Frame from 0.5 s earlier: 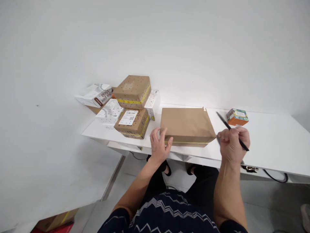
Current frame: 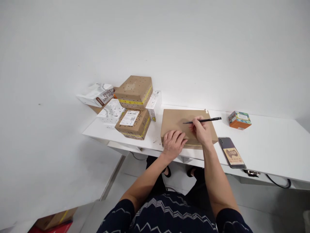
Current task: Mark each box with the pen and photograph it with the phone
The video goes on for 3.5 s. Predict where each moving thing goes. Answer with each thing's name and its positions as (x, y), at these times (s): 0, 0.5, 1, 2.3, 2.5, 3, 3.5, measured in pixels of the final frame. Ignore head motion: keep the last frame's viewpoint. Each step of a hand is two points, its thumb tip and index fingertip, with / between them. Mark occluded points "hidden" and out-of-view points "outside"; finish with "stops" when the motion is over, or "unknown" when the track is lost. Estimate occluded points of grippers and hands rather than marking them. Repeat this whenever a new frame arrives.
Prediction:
large plain cardboard box with yellow tape: (188, 127) (188, 127) (188, 127) (188, 127) (189, 128) (181, 121) (179, 114)
black pen: (202, 120) (194, 121) (193, 121) (224, 139) (220, 141) (209, 146) (209, 146)
left hand: (186, 139)/(184, 134) (186, 139)/(184, 133) (185, 140)/(184, 133) (186, 140)/(185, 133) (185, 140)/(185, 134) (177, 131)/(179, 126) (180, 131)/(181, 127)
right hand: (192, 119)/(192, 122) (187, 123)/(186, 127) (186, 122)/(186, 127) (223, 137)/(223, 130) (212, 145)/(209, 138) (213, 142)/(212, 137) (190, 128)/(188, 125)

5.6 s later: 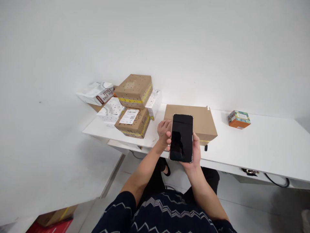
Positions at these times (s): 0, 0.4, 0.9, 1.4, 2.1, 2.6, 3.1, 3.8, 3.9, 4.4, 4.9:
large plain cardboard box with yellow tape: (191, 123) (191, 123) (191, 123) (191, 123) (191, 123) (182, 117) (168, 111) (168, 107) stops
smartphone with picture on its back: (182, 138) (182, 137) (183, 138) (225, 154) (226, 148) (228, 151) stops
small orange printed box: (239, 119) (239, 119) (239, 119) (239, 119) (239, 119) (239, 119) (239, 119) (238, 118) (237, 117) (197, 135) (188, 138)
left hand: (174, 126)/(177, 124) (174, 126)/(176, 125) (174, 125)/(175, 126) (173, 126)/(176, 125) (173, 125)/(176, 124) (174, 136)/(174, 127) (174, 129)/(181, 123) (176, 127)/(183, 121) (176, 127)/(183, 122) (179, 140)/(181, 133) (182, 147)/(180, 137)
right hand: (191, 132)/(175, 131) (192, 131)/(178, 130) (192, 132)/(175, 128) (239, 152)/(219, 141) (220, 147)/(228, 145) (201, 129)/(202, 123) (189, 120)/(184, 120) (230, 119)/(243, 117) (231, 117)/(240, 115) (200, 141)/(199, 134) (189, 146)/(191, 137)

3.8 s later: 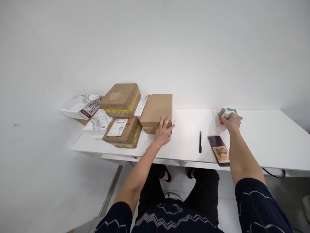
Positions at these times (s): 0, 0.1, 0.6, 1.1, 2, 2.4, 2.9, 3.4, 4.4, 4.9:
black pen: (200, 142) (200, 142) (200, 142) (200, 142) (200, 142) (200, 142) (200, 142) (200, 142) (199, 144) (193, 140)
small orange printed box: (227, 116) (226, 115) (187, 140) (180, 144) (178, 142) (177, 140) (181, 144) (177, 143) (177, 147) (182, 148)
left hand: (168, 132)/(174, 125) (168, 132)/(174, 126) (172, 145)/(173, 138) (175, 152)/(173, 142) (172, 145)/(173, 139) (174, 142)/(171, 137) (174, 146)/(174, 135) (173, 149)/(175, 142) (176, 154)/(179, 148) (179, 153)/(180, 145)
right hand: (221, 117)/(232, 113) (221, 115)/(229, 113) (192, 145)/(191, 137) (183, 151)/(184, 141) (185, 151)/(182, 143) (188, 139)/(187, 136) (185, 146)/(185, 142) (182, 153)/(183, 147) (201, 144)/(199, 140) (192, 133)/(188, 133)

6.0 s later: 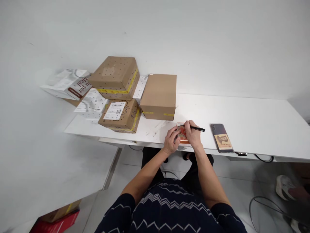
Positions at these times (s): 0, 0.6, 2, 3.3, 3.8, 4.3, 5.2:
smartphone with picture on its back: (221, 138) (221, 138) (221, 136) (185, 146) (184, 145) (194, 143) (229, 136)
right hand: (187, 121)/(187, 128) (186, 121)/(187, 129) (212, 136)/(226, 131) (191, 140)/(179, 138) (191, 139)/(178, 135) (202, 139)/(188, 135) (222, 134)/(234, 130)

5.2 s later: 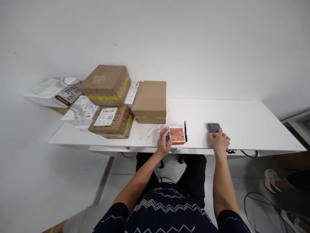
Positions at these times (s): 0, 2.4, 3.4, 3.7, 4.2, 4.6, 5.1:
large plain cardboard box with yellow tape: (150, 102) (150, 102) (164, 106) (170, 106) (170, 112) stops
black pen: (186, 131) (186, 131) (189, 118) (194, 128) (194, 135) stops
small orange printed box: (177, 135) (220, 103) stops
left hand: (171, 140)/(169, 130) (158, 132)/(159, 129) (154, 119)/(148, 114) (160, 130)/(153, 121) (159, 137)/(154, 129) stops
right hand: (210, 133)/(220, 130) (201, 112)/(206, 108) (185, 117)/(179, 119) (191, 125)/(185, 122) (189, 133)/(186, 130) stops

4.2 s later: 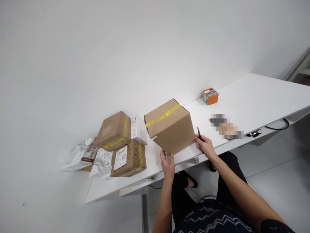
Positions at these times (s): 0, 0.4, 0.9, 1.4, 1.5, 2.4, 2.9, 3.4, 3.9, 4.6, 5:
large plain cardboard box with yellow tape: (170, 127) (171, 128) (172, 128) (173, 127) (172, 127) (177, 134) (173, 135) (171, 135) stops
black pen: (200, 138) (201, 139) (201, 140) (199, 140) (200, 140) (202, 140) (193, 112) (201, 130) (209, 128) (188, 113) (186, 113)
left hand: (171, 154)/(164, 149) (170, 155)/(162, 148) (171, 155)/(163, 147) (171, 152)/(164, 146) (170, 152)/(163, 145) (159, 148)/(157, 142) (172, 155)/(167, 146) (152, 147)/(149, 142) (152, 147)/(148, 141) (185, 143)/(183, 136) (186, 143)/(183, 135)
right hand: (195, 138)/(193, 136) (196, 138)/(194, 135) (195, 138)/(194, 136) (195, 138)/(193, 136) (195, 137)/(194, 135) (197, 141)/(194, 140) (189, 107)/(188, 109) (197, 130)/(196, 130) (206, 126)/(204, 115) (183, 111)/(181, 115) (179, 119)/(182, 119)

